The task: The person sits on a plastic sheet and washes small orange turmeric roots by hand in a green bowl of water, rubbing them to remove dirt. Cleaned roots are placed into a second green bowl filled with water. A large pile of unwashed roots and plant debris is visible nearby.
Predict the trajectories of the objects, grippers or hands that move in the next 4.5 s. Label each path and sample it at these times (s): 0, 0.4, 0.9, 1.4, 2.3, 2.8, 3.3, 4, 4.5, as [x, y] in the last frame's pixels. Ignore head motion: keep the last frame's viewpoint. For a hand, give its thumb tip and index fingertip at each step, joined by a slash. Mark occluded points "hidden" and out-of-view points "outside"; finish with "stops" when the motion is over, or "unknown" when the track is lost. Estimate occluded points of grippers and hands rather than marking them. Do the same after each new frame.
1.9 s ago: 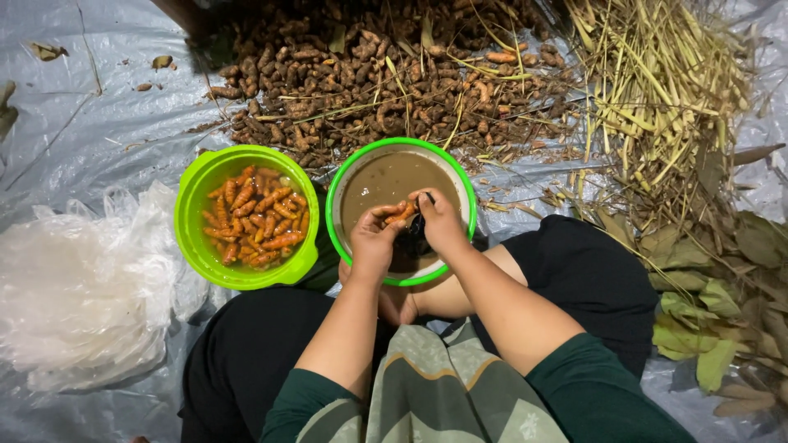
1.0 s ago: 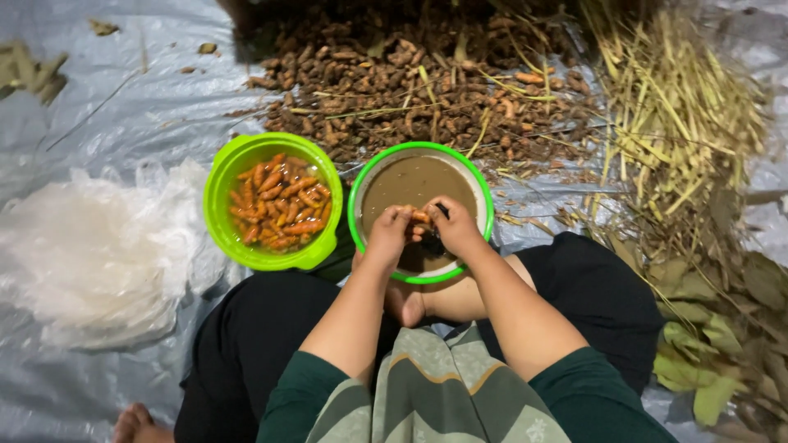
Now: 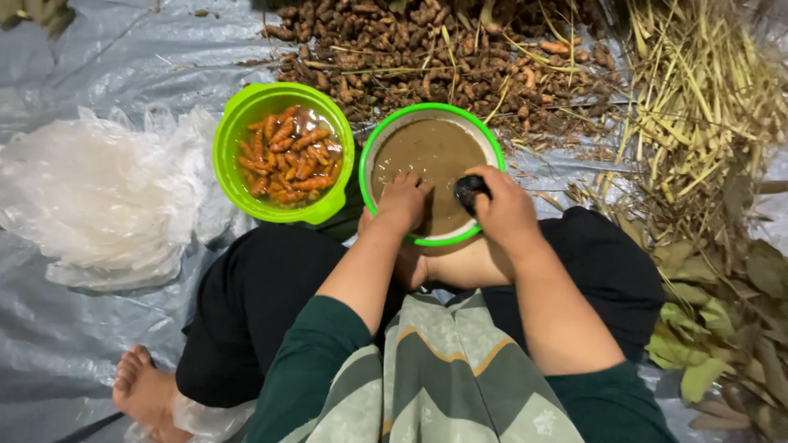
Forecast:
black scrubbing pad: [469, 190] [452, 183] [449, 184] [456, 177] [457, 174] [459, 183] [428, 215] [462, 185] [450, 203]
branched orange turmeric root: hidden hidden [416, 183] [424, 188] [440, 197] [428, 192] [425, 187] [444, 197] [429, 193]
left hand: [418, 207]/[432, 185] [411, 208]/[415, 199] [419, 186]/[416, 166] [429, 199]/[421, 178] [445, 207]/[441, 193] [424, 187]/[427, 172] [423, 192]/[428, 186] [445, 202]/[447, 194] [428, 191]/[426, 181]
right hand: [481, 194]/[467, 169] [455, 193]/[449, 173] [448, 191]/[449, 176] [462, 170]/[461, 162] [458, 173]/[454, 176] [453, 184]/[459, 170] [436, 204]/[433, 201] [462, 175]/[470, 177] [460, 179]/[445, 180]

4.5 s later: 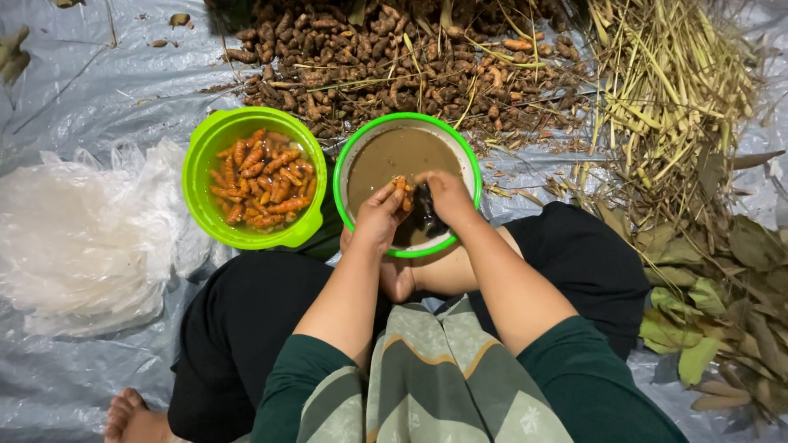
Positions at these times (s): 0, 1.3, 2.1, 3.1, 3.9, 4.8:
black scrubbing pad: [424, 201] [417, 191] [417, 198] [407, 199] [420, 219] [413, 187]
left hand: [401, 190]/[399, 180] [397, 194]/[392, 185] [392, 189]/[385, 174] [422, 212]/[418, 180] [390, 223]/[390, 202] [408, 201]/[401, 169]
right hand: [431, 175]/[417, 177] [407, 194]/[406, 185] [422, 181]/[419, 177] [404, 196]/[402, 193] [424, 200]/[426, 200] [406, 195]/[417, 188]

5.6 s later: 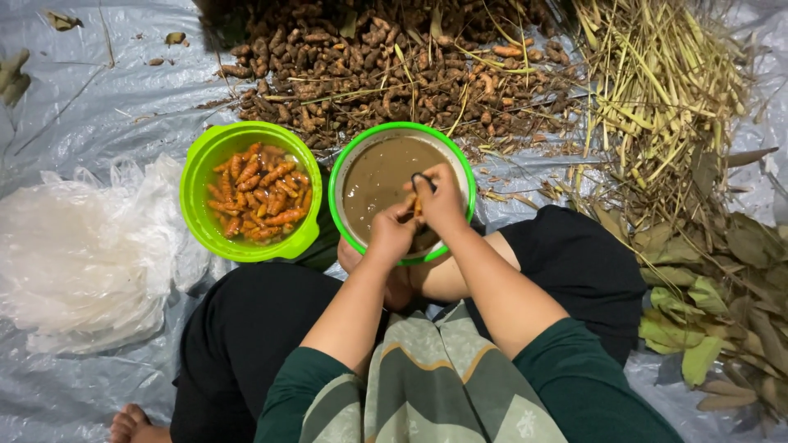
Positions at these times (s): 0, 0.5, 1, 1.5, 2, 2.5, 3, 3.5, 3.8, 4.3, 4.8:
black scrubbing pad: [421, 182] [419, 180] [421, 190] [409, 189] [411, 196] [408, 191] [401, 190] [410, 187] [407, 189] [403, 193] [412, 196]
branched orange turmeric root: [416, 207] [412, 201] [399, 198] [391, 192] [391, 199] [390, 198] [392, 200] [388, 201] [387, 201] [405, 218] [395, 200]
left hand: [426, 219]/[419, 205] [419, 213]/[411, 191] [404, 205]/[401, 186] [402, 200]/[393, 189] [405, 205]/[394, 198] [401, 202]/[389, 203] [397, 200]/[385, 206] [378, 197]/[375, 176] [393, 206]/[385, 175] [411, 227]/[417, 206] [400, 211]/[395, 189]
right hand: [407, 179]/[413, 174] [419, 170]/[407, 173] [422, 184]/[427, 182] [414, 184]/[412, 181] [409, 190]/[408, 186] [409, 190]/[407, 177] [408, 191]/[399, 181] [415, 185]/[411, 189] [418, 214]/[416, 204] [409, 189]/[406, 186] [416, 197]/[416, 187]

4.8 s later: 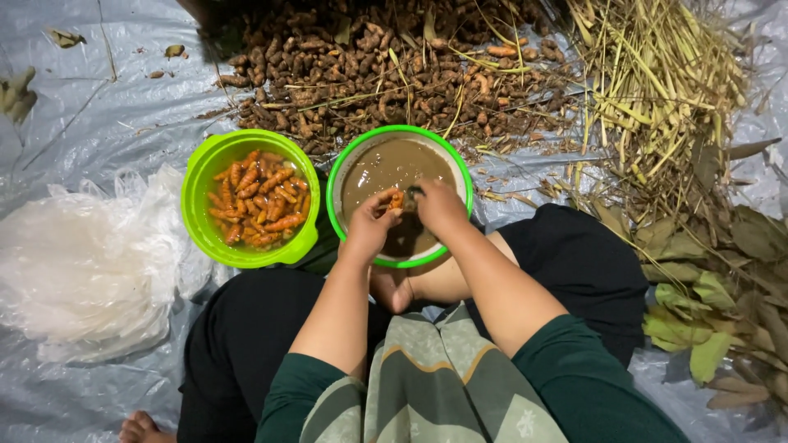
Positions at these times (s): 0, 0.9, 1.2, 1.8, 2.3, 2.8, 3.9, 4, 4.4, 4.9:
black scrubbing pad: [411, 196] [433, 189] [422, 195] [434, 194] [426, 181] [426, 178] [410, 204] [410, 205] [405, 202] [403, 219]
branched orange turmeric root: [394, 201] [383, 204] [390, 204] [384, 205] [383, 195] [413, 202] [396, 204] [396, 200] [393, 194] [377, 192]
left hand: [400, 211]/[394, 189] [395, 219]/[403, 181] [397, 221]/[411, 189] [384, 223]/[407, 185] [391, 207]/[384, 182] [424, 215]/[419, 192] [399, 211]/[405, 200] [394, 209]/[401, 202] [397, 205]/[395, 187] [381, 199]/[379, 185]
right hand: [415, 197]/[415, 187] [420, 176]/[416, 171] [400, 192]/[401, 193] [421, 177]/[418, 172] [420, 183]/[420, 172] [424, 170]/[425, 170] [410, 196]/[398, 193] [412, 194]/[401, 191] [410, 194]/[400, 195] [406, 209]/[394, 210]

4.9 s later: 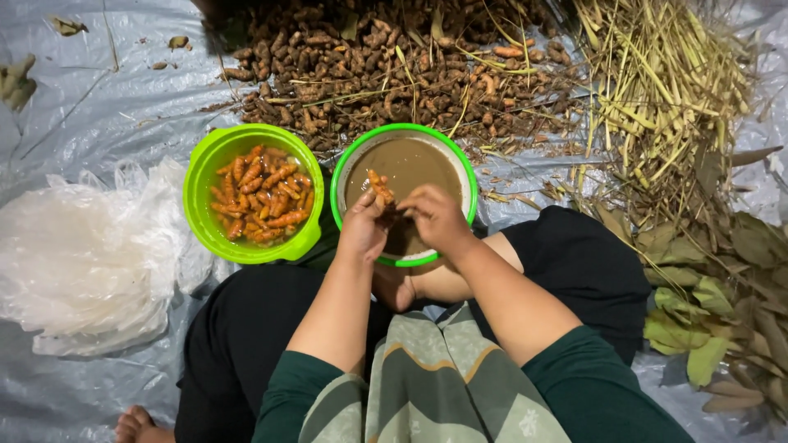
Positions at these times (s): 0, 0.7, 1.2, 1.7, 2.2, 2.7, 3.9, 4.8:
black scrubbing pad: [408, 215] [415, 204] [408, 208] [412, 198] [429, 170] hidden [404, 192] [415, 202]
branched orange turmeric root: [380, 188] [390, 194] [391, 198] [390, 194] [252, 191] hidden hidden hidden
left hand: [384, 196]/[383, 181] [390, 194]/[396, 192] [398, 194]/[404, 204] [398, 197]/[402, 203] [264, 195]/[244, 181] [389, 225]/[393, 203] [387, 209]/[386, 200] [403, 202]/[401, 189]
right hand: [410, 206]/[399, 206] [417, 197]/[416, 194] [405, 201]/[408, 200] [417, 184]/[417, 185] [438, 178]/[441, 152] [418, 234]/[419, 203] [411, 218]/[404, 196] [419, 207]/[418, 193]

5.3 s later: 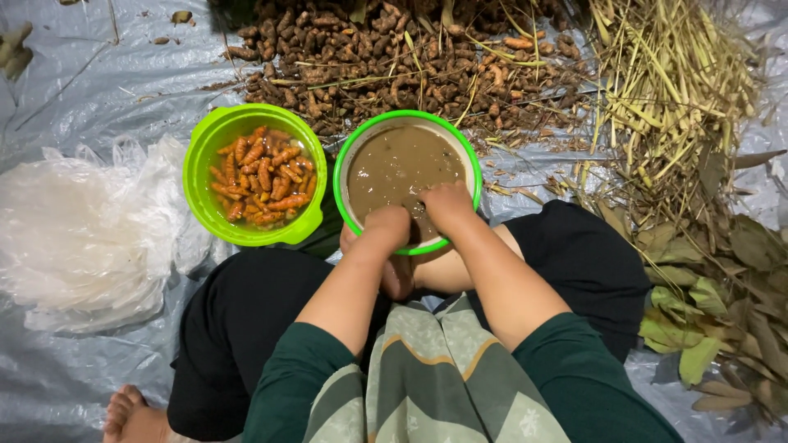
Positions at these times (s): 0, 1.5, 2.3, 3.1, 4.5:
black scrubbing pad: [416, 204] [401, 193] [419, 187] [424, 181] [409, 194]
small orange turmeric root: hidden [394, 206] [396, 193] [407, 193] hidden
left hand: [400, 228]/[401, 228] [401, 207]/[394, 195] [387, 189]/[387, 178] [420, 205]/[411, 185] [407, 199]/[402, 191]
right hand: [429, 200]/[422, 200] [404, 188]/[400, 184] [413, 190]/[414, 181] [421, 177]/[416, 169] [406, 191]/[410, 185]

